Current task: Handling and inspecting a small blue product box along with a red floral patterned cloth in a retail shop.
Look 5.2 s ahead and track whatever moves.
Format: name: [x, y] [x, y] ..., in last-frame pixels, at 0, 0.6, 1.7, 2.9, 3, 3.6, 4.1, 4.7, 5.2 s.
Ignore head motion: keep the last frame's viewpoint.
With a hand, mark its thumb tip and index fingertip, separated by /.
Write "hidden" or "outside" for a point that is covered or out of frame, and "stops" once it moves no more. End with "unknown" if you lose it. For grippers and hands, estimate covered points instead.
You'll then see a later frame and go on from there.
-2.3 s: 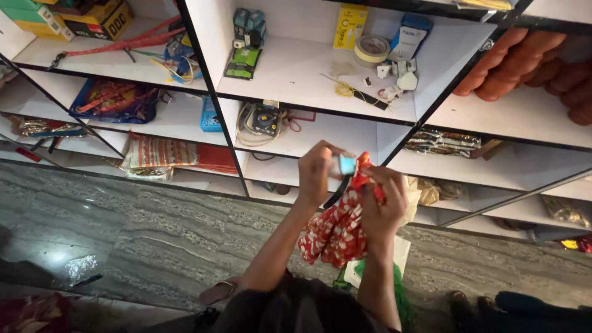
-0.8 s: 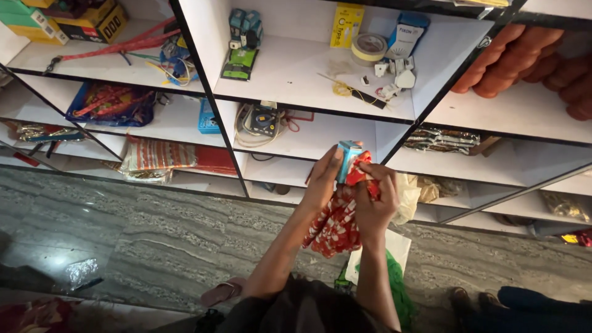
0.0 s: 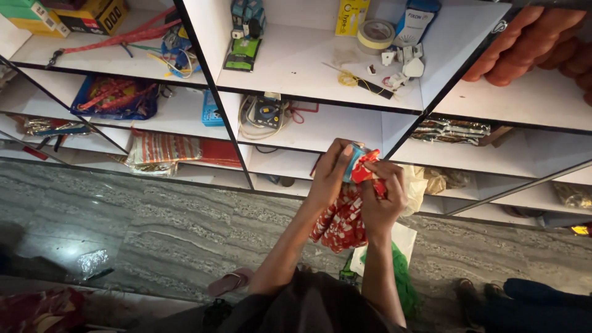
small blue product box: [354, 162] [352, 152] [342, 146] [342, 152] [345, 151] [349, 153] [348, 154] [348, 150] [351, 149]
red floral cloth: [346, 210] [342, 207] [334, 200] [335, 205] [332, 206] [339, 203] [337, 201] [331, 207] [335, 203]
left hand: [348, 148]/[359, 149] [339, 146]/[356, 145] [327, 130]/[347, 128] [333, 136]/[352, 135] [335, 135]/[354, 134] [340, 139]/[349, 132] [339, 140]/[351, 140] [334, 137]/[346, 140] [339, 139]/[350, 137]
right hand: [369, 177]/[368, 166] [361, 176]/[353, 172] [347, 175]/[342, 168] [357, 174]/[349, 167] [345, 180]/[341, 169] [368, 169]/[362, 157] [366, 170]/[361, 159] [348, 181]/[342, 168] [361, 171]/[354, 159]

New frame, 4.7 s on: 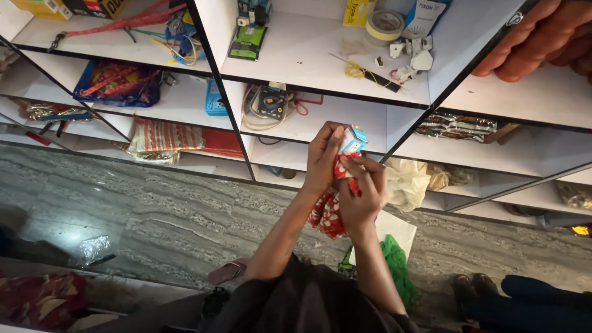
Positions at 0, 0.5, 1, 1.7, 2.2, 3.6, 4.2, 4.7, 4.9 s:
red floral cloth: [333, 201] [338, 197] [340, 194] [337, 197] [342, 195] [352, 207] [344, 204] stops
left hand: [338, 130]/[350, 133] [342, 131]/[354, 130] [341, 131]/[353, 132] [343, 130]/[353, 132] [352, 139]/[355, 124] [346, 156]/[361, 136] [345, 150]/[362, 139] [346, 153]/[362, 141] [344, 156]/[359, 141]
right hand: [350, 175]/[346, 161] [364, 165]/[358, 152] [372, 160]/[368, 148] [361, 160]/[357, 151] [376, 153]/[377, 145] [393, 168]/[386, 159] [373, 167]/[367, 156] [372, 170]/[366, 158] [370, 171]/[364, 159]

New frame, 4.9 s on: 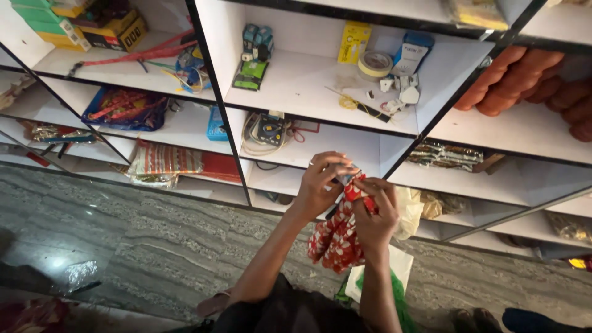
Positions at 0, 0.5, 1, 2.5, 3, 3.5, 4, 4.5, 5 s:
small blue product box: [345, 178] [345, 178] [348, 193] [348, 180] [347, 178] [342, 171] [350, 167] [355, 183] [354, 178]
left hand: [340, 181]/[354, 167] [342, 180]/[354, 169] [349, 206]/[352, 186] [350, 187]/[359, 170] [343, 171]/[357, 159] [331, 166]/[343, 156] [341, 162]/[351, 159] [354, 171]/[366, 168] [346, 164]/[359, 162]
right hand: [364, 196]/[358, 184] [362, 195]/[358, 182] [382, 193]/[377, 179] [364, 193]/[360, 188] [364, 192]/[363, 183] [351, 201]/[346, 188] [353, 198]/[346, 189] [378, 189]/[374, 178] [373, 189]/[367, 181]

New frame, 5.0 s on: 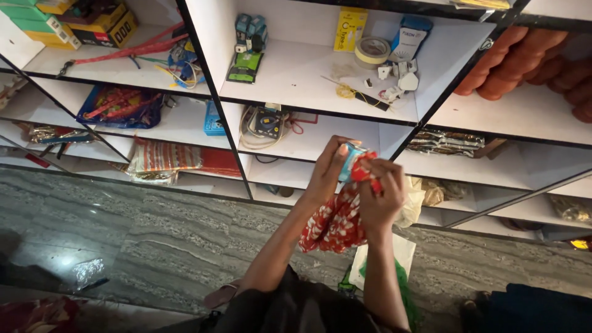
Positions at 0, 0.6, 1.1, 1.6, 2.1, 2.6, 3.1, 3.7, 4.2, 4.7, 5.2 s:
small blue product box: [352, 162] [352, 158] [353, 159] [353, 165] [353, 164] [348, 162] [350, 170] [338, 173] [334, 167] [348, 167] [348, 169]
red floral cloth: [338, 214] [334, 217] [332, 218] [336, 217] [337, 215] [333, 219] [335, 220] [341, 220] [354, 219] [337, 216] [334, 218]
left hand: [343, 148]/[356, 145] [343, 150]/[354, 145] [347, 155]/[357, 150] [350, 157]/[360, 150] [346, 156]/[361, 148] [336, 150]/[353, 156] [339, 154]/[352, 152] [328, 156]/[342, 155] [325, 157]/[344, 150] [335, 153]/[356, 147] [337, 153]/[353, 156]
right hand: [371, 172]/[364, 164] [356, 189]/[350, 179] [361, 181]/[355, 174] [369, 178]/[365, 169] [368, 181]/[365, 168] [355, 192]/[351, 177] [355, 190]/[350, 182] [366, 181]/[365, 175] [375, 187]/[376, 186] [346, 197]/[341, 181] [347, 195]/[343, 178]

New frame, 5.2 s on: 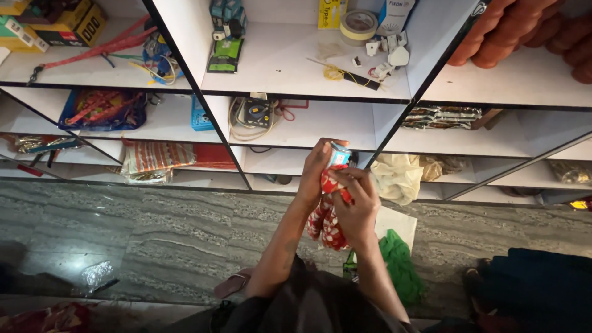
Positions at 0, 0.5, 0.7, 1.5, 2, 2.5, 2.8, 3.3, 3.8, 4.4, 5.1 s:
small blue product box: [338, 160] [337, 159] [333, 161] [335, 163] [338, 159] [336, 164] [335, 163] [328, 155] [333, 166] [323, 157] [322, 155]
red floral cloth: [327, 212] [329, 207] [332, 205] [334, 204] [329, 208] [334, 202] [333, 202] [324, 217] [332, 207] [330, 217] [349, 211]
left hand: [325, 145]/[342, 146] [326, 148]/[345, 145] [320, 149]/[342, 145] [326, 152]/[345, 147] [327, 151]/[344, 146] [329, 153]/[342, 146] [328, 151]/[341, 147] [323, 149]/[330, 140] [327, 152]/[339, 149] [320, 150]/[322, 134] [307, 151]/[318, 136]
right hand: [339, 188]/[333, 170] [344, 178]/[339, 166] [351, 177]/[348, 164] [354, 173]/[348, 163] [346, 179]/[339, 168] [354, 171]/[351, 155] [354, 171]/[349, 156] [333, 189]/[327, 178] [354, 177]/[345, 168] [350, 182]/[345, 172] [378, 179]/[378, 177]

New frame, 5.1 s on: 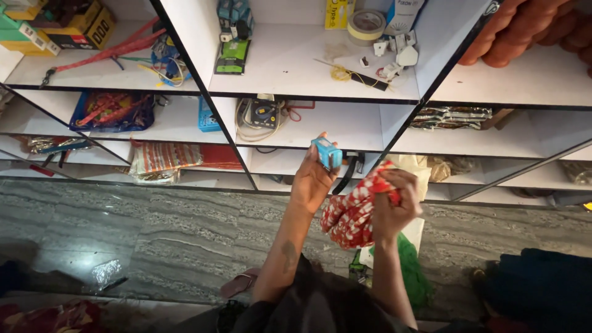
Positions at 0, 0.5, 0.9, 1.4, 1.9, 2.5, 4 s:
small blue product box: [327, 154] [342, 160] [343, 161] [343, 160] [339, 163] [343, 168] [343, 158]
red floral cloth: [354, 211] [343, 212] [343, 211] [342, 210] [346, 216] [342, 214] [336, 211]
left hand: [312, 150]/[323, 135] [333, 155]/[340, 140] [334, 156]/[339, 143] [335, 155]/[340, 142] [329, 156]/[340, 142] [336, 157]/[349, 147] [335, 155]/[344, 148]
right hand: [383, 178]/[384, 176] [365, 185]/[360, 170] [368, 182]/[362, 172] [364, 183]/[357, 175] [366, 182]/[363, 176] [361, 184]/[350, 176] [348, 184]/[342, 176]

